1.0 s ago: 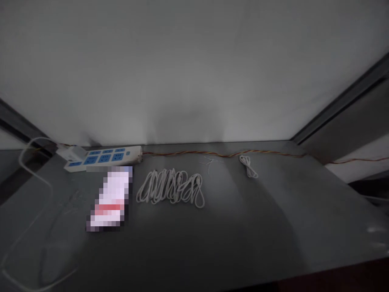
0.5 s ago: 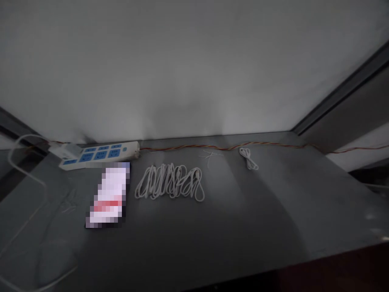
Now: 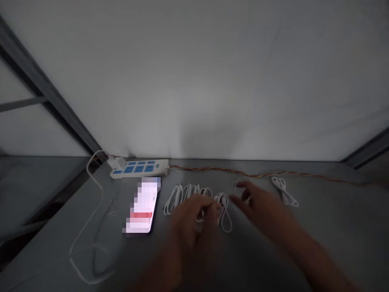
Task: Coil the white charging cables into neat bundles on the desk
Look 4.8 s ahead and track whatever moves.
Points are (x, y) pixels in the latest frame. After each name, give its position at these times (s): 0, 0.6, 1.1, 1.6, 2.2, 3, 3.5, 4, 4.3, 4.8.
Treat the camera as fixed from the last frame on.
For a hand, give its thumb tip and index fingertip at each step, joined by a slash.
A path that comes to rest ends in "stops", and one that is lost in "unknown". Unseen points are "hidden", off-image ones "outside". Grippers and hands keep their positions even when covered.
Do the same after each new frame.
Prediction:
white charging cable: (224, 212) (222, 201) (227, 201) (226, 206) (235, 210) (218, 191) (215, 193) stops
right hand: (237, 199)/(240, 190) (236, 182)/(231, 181) (232, 197)/(232, 196) (226, 194)/(220, 197) (243, 177)/(248, 192) (279, 163)/(270, 165) (234, 190)/(232, 190) (223, 199)/(224, 199) (222, 201)/(222, 201) (222, 200)/(221, 200)

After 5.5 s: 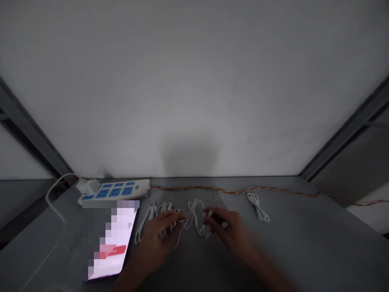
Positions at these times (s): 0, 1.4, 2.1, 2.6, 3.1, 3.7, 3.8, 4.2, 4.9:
white charging cable: (197, 217) (198, 210) (197, 225) (196, 218) (198, 220) (193, 232) (193, 230) (193, 214) (197, 214)
left hand: (181, 222)/(186, 217) (164, 203)/(173, 207) (151, 196)/(158, 202) (151, 195)/(150, 191) (159, 197)/(159, 202) (175, 209)/(177, 209) (172, 206)/(174, 208) (167, 201)/(168, 203) (182, 215)/(181, 209)
right hand: (205, 215)/(201, 214) (227, 192)/(225, 200) (220, 194)/(217, 197) (230, 190)/(227, 195) (236, 186)/(230, 197) (212, 245)/(210, 234) (214, 250)/(212, 242) (209, 227)/(209, 229) (211, 203)/(208, 203)

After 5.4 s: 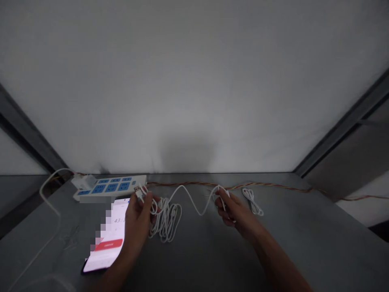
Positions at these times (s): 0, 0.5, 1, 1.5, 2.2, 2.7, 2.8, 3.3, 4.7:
white charging cable: (190, 200) (187, 206) (185, 207) (192, 231) (190, 237) (192, 209) (192, 209) (192, 227) (194, 232)
left hand: (153, 192)/(151, 192) (143, 189)/(142, 194) (157, 192)/(157, 193) (169, 198)/(167, 201) (171, 200)/(173, 210) (180, 209)/(183, 213) (179, 210)/(182, 207) (182, 216)/(183, 204) unknown
right hand: (218, 188)/(218, 199) (223, 186)/(223, 194) (213, 207)/(216, 196) (220, 264)/(204, 260) outside/(210, 283) (201, 204)/(205, 221) (199, 206)/(202, 222) (190, 215)/(190, 224) (197, 216)/(194, 221)

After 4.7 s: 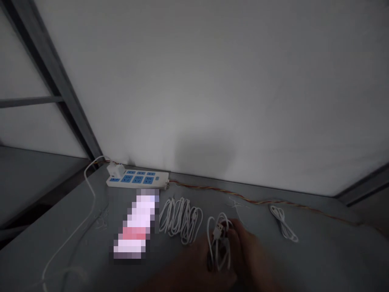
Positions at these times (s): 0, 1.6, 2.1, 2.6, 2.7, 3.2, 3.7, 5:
white charging cable: (219, 241) (221, 262) (218, 266) (224, 273) (224, 262) (224, 238) (227, 242) (229, 242)
right hand: (225, 225)/(217, 229) (221, 246)/(213, 248) (221, 242)/(222, 252) (223, 247)/(225, 257) (225, 241)/(219, 239) (240, 200)/(237, 196) unknown

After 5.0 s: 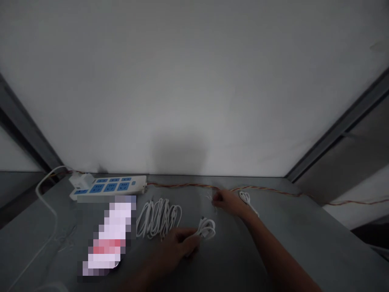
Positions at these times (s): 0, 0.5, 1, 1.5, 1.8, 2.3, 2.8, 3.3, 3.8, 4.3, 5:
white charging cable: (203, 232) (203, 233) (200, 229) (201, 231) (192, 214) (191, 213) (196, 220) (191, 216) stops
thin twist tie: hidden hidden hidden (218, 199) (211, 199) (206, 201) (197, 213) (189, 228) (187, 225) (185, 223) (184, 220)
left hand: (203, 234)/(199, 251) (203, 235)/(198, 252) (199, 231)/(199, 247) (199, 232)/(200, 246) (191, 215)/(190, 231) (186, 215)/(192, 210) (190, 221)/(196, 220) (188, 216)/(189, 221) (185, 215)/(187, 220) (183, 220)/(189, 218) (182, 219)/(186, 221)
right hand: (215, 202)/(215, 204) (216, 199)/(216, 204) (215, 198)/(214, 202) (220, 197)/(219, 201) (211, 191)/(209, 190) (193, 206)/(192, 214) (191, 215)/(197, 213) (188, 221)/(187, 228) (185, 220)/(185, 228) (184, 222)/(182, 229) (182, 223)/(179, 231)

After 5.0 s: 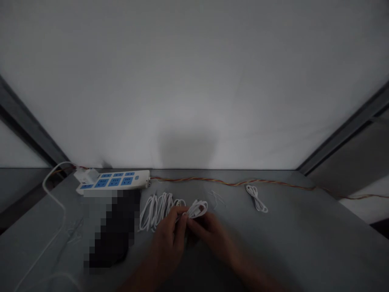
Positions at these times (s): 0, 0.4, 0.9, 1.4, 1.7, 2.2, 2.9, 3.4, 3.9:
white charging cable: (195, 212) (195, 212) (195, 212) (197, 211) (197, 212) (198, 213) (198, 216) (205, 229) (202, 221)
thin twist tie: (188, 215) (189, 216) (190, 218) (192, 217) (193, 217) (197, 218) (199, 220) (204, 224) hidden
left hand: (185, 214)/(190, 216) (187, 216)/(194, 215) (188, 214)/(192, 218) (188, 219)/(193, 223) (189, 224)/(196, 210) (193, 232)/(198, 211) (198, 237)/(202, 213) (196, 241)/(204, 218) (197, 227)/(200, 223)
right hand: (185, 218)/(182, 226) (188, 217)/(188, 227) (187, 218)/(189, 234) (189, 208)/(192, 231) (191, 215)/(192, 227) (195, 217)/(196, 226) (199, 223)/(198, 232) (201, 227)/(203, 236) (204, 230)/(198, 239)

